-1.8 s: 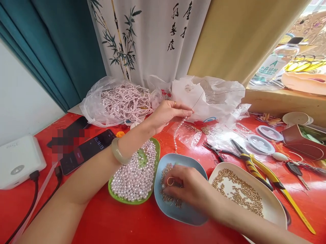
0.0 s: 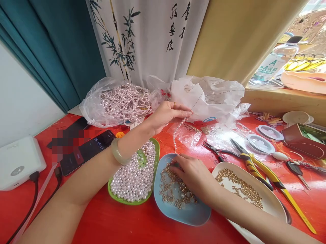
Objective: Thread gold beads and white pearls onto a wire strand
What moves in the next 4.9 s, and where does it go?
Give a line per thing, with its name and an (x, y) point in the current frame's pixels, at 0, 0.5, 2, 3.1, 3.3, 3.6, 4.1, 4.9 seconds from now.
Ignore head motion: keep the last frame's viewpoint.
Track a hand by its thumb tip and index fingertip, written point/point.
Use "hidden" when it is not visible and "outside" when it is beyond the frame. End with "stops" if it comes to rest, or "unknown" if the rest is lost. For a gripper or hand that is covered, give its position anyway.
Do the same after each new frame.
right hand: (175, 166)/(173, 167) (188, 154)/(189, 160) (183, 170)/(179, 173) (190, 172)/(188, 177) (202, 157)/(201, 161) (199, 171)/(195, 174) (199, 168)/(200, 174) (201, 175)/(199, 182)

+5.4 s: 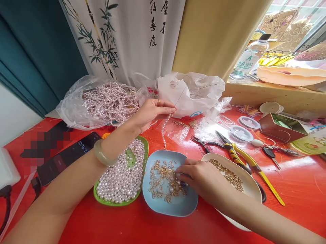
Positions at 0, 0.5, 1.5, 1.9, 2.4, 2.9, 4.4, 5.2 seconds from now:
wire strand threaded with pearls and gold beads: (165, 125) (165, 125) (166, 125) (169, 127) (172, 128) (180, 129) (169, 130) (168, 129)
left hand: (176, 110)/(176, 109) (176, 110)/(176, 109) (176, 112)/(176, 109) (177, 112)/(176, 109) (178, 115)/(176, 112) (184, 116)/(184, 112) (180, 119)/(181, 117) (178, 118)/(179, 116)

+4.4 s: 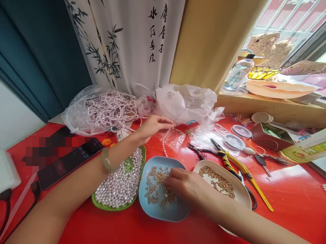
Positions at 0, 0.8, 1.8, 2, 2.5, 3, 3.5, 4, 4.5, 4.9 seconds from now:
right hand: (178, 189)/(172, 193) (154, 179)/(150, 177) (153, 196)/(154, 197) (159, 171)/(166, 181) (168, 196)/(164, 199) (168, 179)/(173, 184) (173, 202)/(172, 210) (166, 194)/(166, 197) (167, 196)/(168, 202) (179, 172)/(181, 173)

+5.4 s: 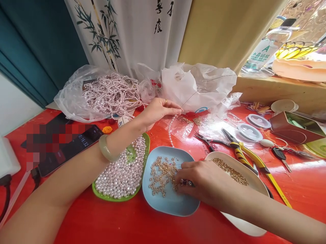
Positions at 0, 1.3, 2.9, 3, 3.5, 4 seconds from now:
right hand: (183, 186)/(180, 189) (188, 189)/(186, 198) (189, 170)/(193, 177) (197, 161)/(203, 168) (190, 171)/(192, 181) unknown

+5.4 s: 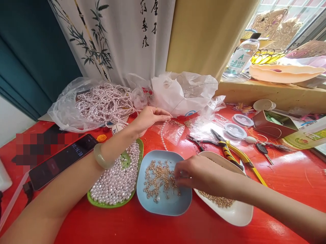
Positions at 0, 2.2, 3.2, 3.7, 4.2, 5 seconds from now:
right hand: (181, 180)/(183, 182) (191, 186)/(192, 198) (179, 187)/(179, 195) (182, 165)/(180, 170) (177, 177)/(174, 182) (170, 184)/(174, 195)

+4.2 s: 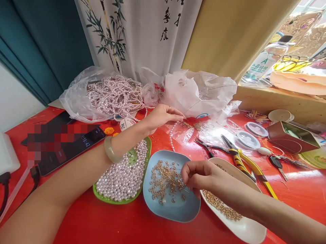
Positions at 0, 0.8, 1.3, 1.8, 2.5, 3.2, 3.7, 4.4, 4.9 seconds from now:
wire strand threaded with pearls and gold beads: (172, 129) (172, 130) (173, 130) (174, 130) (180, 131) (179, 132) (179, 132) (178, 133) (182, 134)
crumpled clear plastic bag: (229, 110) (229, 110) (229, 110) (229, 110) (229, 110) (236, 106) (281, 102) (270, 98) (301, 91)
left hand: (184, 119)/(184, 118) (184, 119)/(185, 118) (184, 119)/(185, 118) (186, 119)/(185, 118) (190, 122)/(187, 121) (189, 121)/(187, 120) (189, 122)/(186, 121) (190, 122)/(187, 121) (193, 121)/(194, 121)
right hand: (188, 183)/(185, 188) (177, 188)/(181, 200) (171, 197)/(163, 208) (187, 192)/(185, 196) (322, 115)/(302, 123) (245, 103)/(240, 104) (293, 85)/(288, 86) (265, 88)/(265, 84) (206, 104)/(198, 106)

